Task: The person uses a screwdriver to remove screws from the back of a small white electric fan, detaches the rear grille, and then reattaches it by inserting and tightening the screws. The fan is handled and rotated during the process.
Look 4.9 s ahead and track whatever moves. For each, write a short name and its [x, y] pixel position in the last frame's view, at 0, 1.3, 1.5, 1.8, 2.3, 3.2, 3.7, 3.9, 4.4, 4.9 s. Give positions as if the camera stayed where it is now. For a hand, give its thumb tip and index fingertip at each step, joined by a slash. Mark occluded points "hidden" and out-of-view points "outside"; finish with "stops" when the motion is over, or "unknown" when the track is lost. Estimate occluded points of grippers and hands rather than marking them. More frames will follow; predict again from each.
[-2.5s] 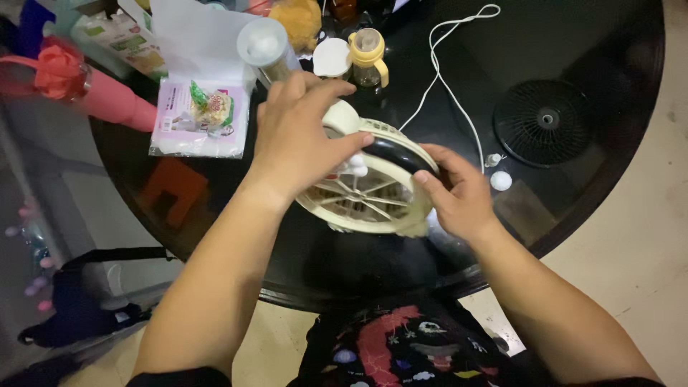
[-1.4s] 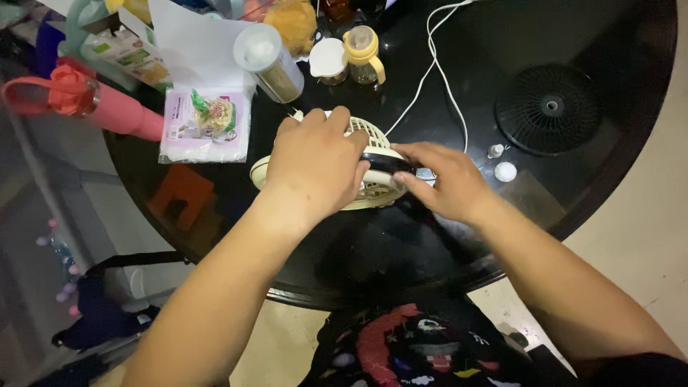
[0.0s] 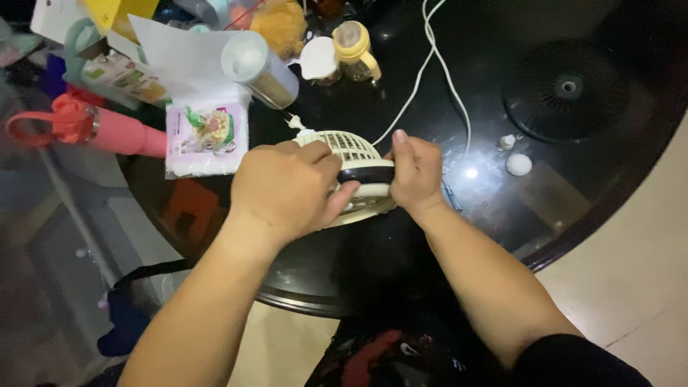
small white electric fan: [339, 177] [282, 201] [216, 216] [216, 216] [216, 216] [216, 216] [216, 216] [216, 216] [258, 215] [308, 232]
curved black plastic strip: hidden hidden [171, 241] [171, 241] [248, 311] [250, 241] [242, 243] [256, 220] [272, 161] [319, 127]
left hand: [351, 187]/[328, 177] [205, 191]/[210, 187] [306, 232]/[285, 210] [282, 211]/[277, 204] [312, 302]/[316, 285] [312, 228]/[319, 212] [308, 231]/[306, 212] [314, 210]/[314, 190] [329, 184]/[304, 155] [320, 170]/[318, 162]
right hand: [399, 135]/[389, 161] [450, 132]/[446, 151] [493, 124]/[488, 131] [511, 142]/[502, 156] [354, 257]/[345, 231] [344, 220]/[346, 207] [322, 214]/[302, 193] [336, 197]/[322, 171] [332, 149]/[310, 115] [367, 115]/[377, 101]

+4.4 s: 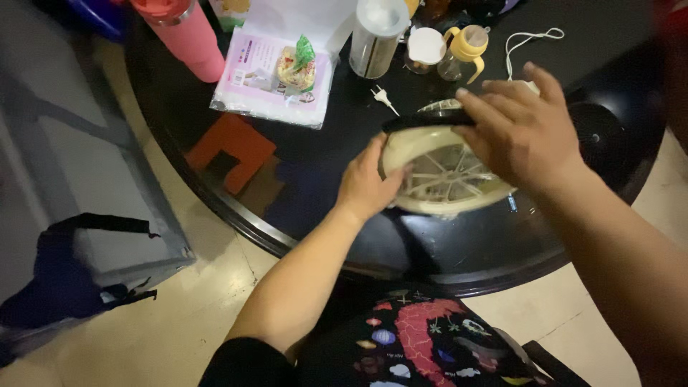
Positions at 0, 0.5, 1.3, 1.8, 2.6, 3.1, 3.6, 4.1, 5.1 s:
small white electric fan: [451, 159] [433, 195] [439, 197] [440, 200] [445, 202] [441, 202] [437, 200] [413, 221] [436, 213]
curved black plastic strip: [426, 119] [426, 109] [421, 111] [415, 123] [414, 127] [412, 127] [412, 129] [406, 150] [427, 138]
left hand: [407, 164]/[386, 130] [396, 149]/[382, 142] [394, 150]/[376, 138] [390, 151]/[378, 123] [392, 152]/[382, 127] [390, 149]/[382, 129] [388, 151]/[379, 130] [382, 144]/[372, 165] [410, 131]/[387, 151]
right hand: [458, 131]/[462, 94] [452, 117]/[455, 110] [439, 111]/[440, 106] [436, 130]/[437, 125] [438, 133]/[436, 123] [438, 127]/[436, 123] [439, 126]/[435, 123] [434, 150]/[428, 151] [445, 143]/[439, 149]

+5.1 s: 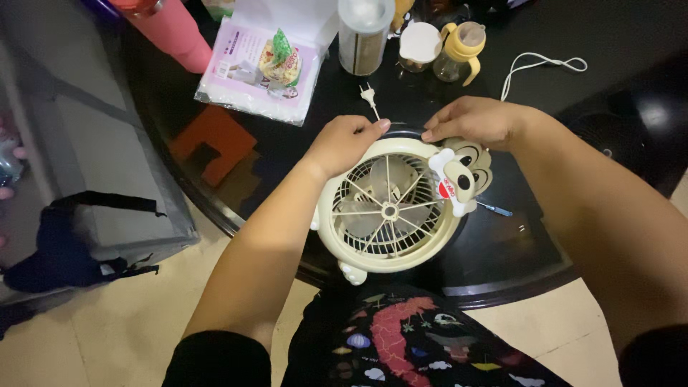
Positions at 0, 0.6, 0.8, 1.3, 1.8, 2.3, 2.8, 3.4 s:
small white electric fan: [390, 206] [390, 211] [395, 193] [420, 193] [404, 201] [407, 194] [395, 189] [379, 187]
curved black plastic strip: [400, 131] [400, 138] [405, 132] [403, 134] [371, 123] [370, 113] [393, 116] [390, 118]
small blue-handled screwdriver: [496, 209] [496, 209] [496, 209] [496, 209] [496, 209] [496, 209] [497, 235] [438, 186]
left hand: [388, 125]/[369, 144] [385, 131]/[367, 147] [387, 131]/[375, 136] [374, 136]/[377, 116] [408, 188]/[371, 132] [415, 204]/[386, 127] [377, 201]/[379, 126] [368, 187]/[368, 119]
right hand: [426, 138]/[424, 144] [433, 127]/[427, 138] [437, 149]/[428, 139] [436, 163]/[443, 136] [406, 126]/[403, 131] [555, 125]/[546, 109] [501, 247]/[508, 248] [446, 196]/[449, 184]

